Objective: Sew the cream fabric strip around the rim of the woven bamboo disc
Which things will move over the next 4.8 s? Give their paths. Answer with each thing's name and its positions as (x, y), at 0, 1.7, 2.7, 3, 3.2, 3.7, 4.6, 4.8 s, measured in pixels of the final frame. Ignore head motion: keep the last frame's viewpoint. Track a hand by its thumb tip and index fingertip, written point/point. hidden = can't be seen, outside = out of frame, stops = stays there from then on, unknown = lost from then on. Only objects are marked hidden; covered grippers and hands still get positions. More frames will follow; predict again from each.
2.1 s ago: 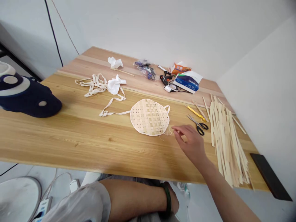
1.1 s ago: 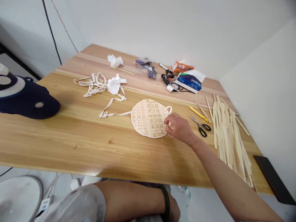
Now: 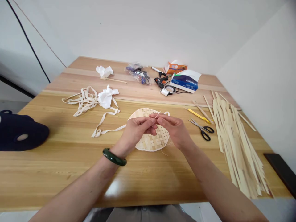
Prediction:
round woven bamboo disc: (149, 134) (139, 105) (136, 146) (140, 152) (144, 151) (145, 145) (134, 139) (132, 139)
cream fabric strip: (103, 132) (146, 119) (99, 117) (96, 129) stops
sewing needle with thread: (157, 116) hidden (160, 120) (156, 125) (157, 126) (160, 124) (178, 122) (174, 123)
left hand: (158, 119)/(157, 125) (123, 110)/(132, 98) (124, 126)/(128, 130) (121, 124)/(128, 130) (116, 122)/(130, 128) (121, 132)/(127, 131) (115, 137)/(119, 132) (112, 138)/(115, 134)

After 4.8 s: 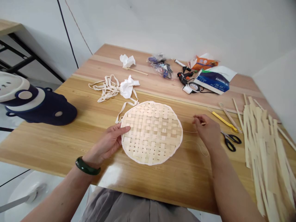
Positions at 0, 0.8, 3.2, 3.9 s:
round woven bamboo disc: (152, 133) (171, 164) (145, 93) (156, 98)
cream fabric strip: (120, 115) (148, 118) (149, 120) (126, 104)
sewing needle with thread: (196, 125) hidden (224, 143) (167, 145)
left hand: (134, 128)/(136, 126) (136, 146)/(151, 152) (138, 101)/(135, 92) (146, 105)/(144, 97)
right hand: (194, 118)/(194, 117) (177, 124)/(175, 128) (237, 131)/(234, 132) (182, 108)/(186, 103)

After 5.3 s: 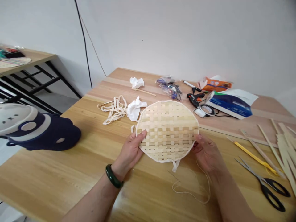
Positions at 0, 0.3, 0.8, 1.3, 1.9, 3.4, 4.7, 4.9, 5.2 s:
round woven bamboo disc: (167, 131) (170, 134) (169, 138) (167, 140) (163, 144) (172, 134) (183, 179) (191, 211) outside
cream fabric strip: (133, 129) (133, 128) (131, 126) (130, 126) (135, 125) (143, 152) (119, 160) stops
left hand: (149, 131)/(153, 130) (141, 126)/(149, 124) (140, 127)/(148, 126) (139, 126)/(145, 125) (144, 127)/(149, 128) (139, 124)/(138, 116) (143, 178)/(141, 137) (152, 181)/(151, 141) (161, 185)/(162, 152)
right hand: (194, 135)/(190, 135) (192, 137)/(190, 137) (191, 138)/(189, 138) (189, 139)/(187, 139) (190, 138)/(184, 138) (197, 144)/(196, 160) (210, 145)/(231, 117) (204, 151)/(204, 129) (183, 176)/(177, 160)

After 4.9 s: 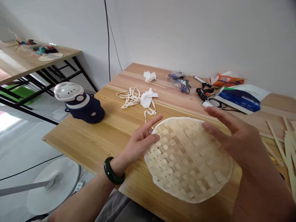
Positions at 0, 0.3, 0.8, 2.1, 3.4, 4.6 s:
round woven bamboo disc: (189, 159) (179, 171) (176, 176) (168, 191) (160, 200) hidden
cream fabric strip: (146, 116) (146, 116) (146, 116) (146, 116) (146, 116) (160, 133)
left hand: (163, 136)/(163, 116) (169, 139)/(171, 124) (171, 143)/(174, 142) (159, 151)/(164, 151) (168, 159)/(175, 150) (163, 117)/(165, 121)
right hand: (203, 122)/(206, 109) (185, 136)/(181, 130) (176, 137)/(174, 140) (209, 136)/(200, 136) (178, 153)/(173, 150) unknown

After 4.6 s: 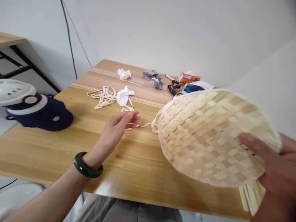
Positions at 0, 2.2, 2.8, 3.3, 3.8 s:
round woven bamboo disc: hidden hidden hidden (124, 135) (96, 193)
sewing needle with thread: hidden (153, 138) (158, 142) (165, 139) (153, 139)

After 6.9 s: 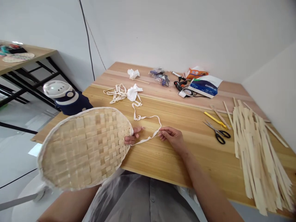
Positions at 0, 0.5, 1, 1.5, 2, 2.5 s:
round woven bamboo disc: hidden (117, 182) (90, 166) (86, 166) (78, 175) hidden
sewing needle with thread: (157, 130) (159, 136) (148, 132) (155, 132) (197, 134) (207, 143)
right hand: (161, 131)/(159, 132) (162, 139)/(159, 138) (164, 142)/(161, 141) (157, 132)/(155, 134) (205, 128)/(204, 131) (208, 140)/(208, 142)

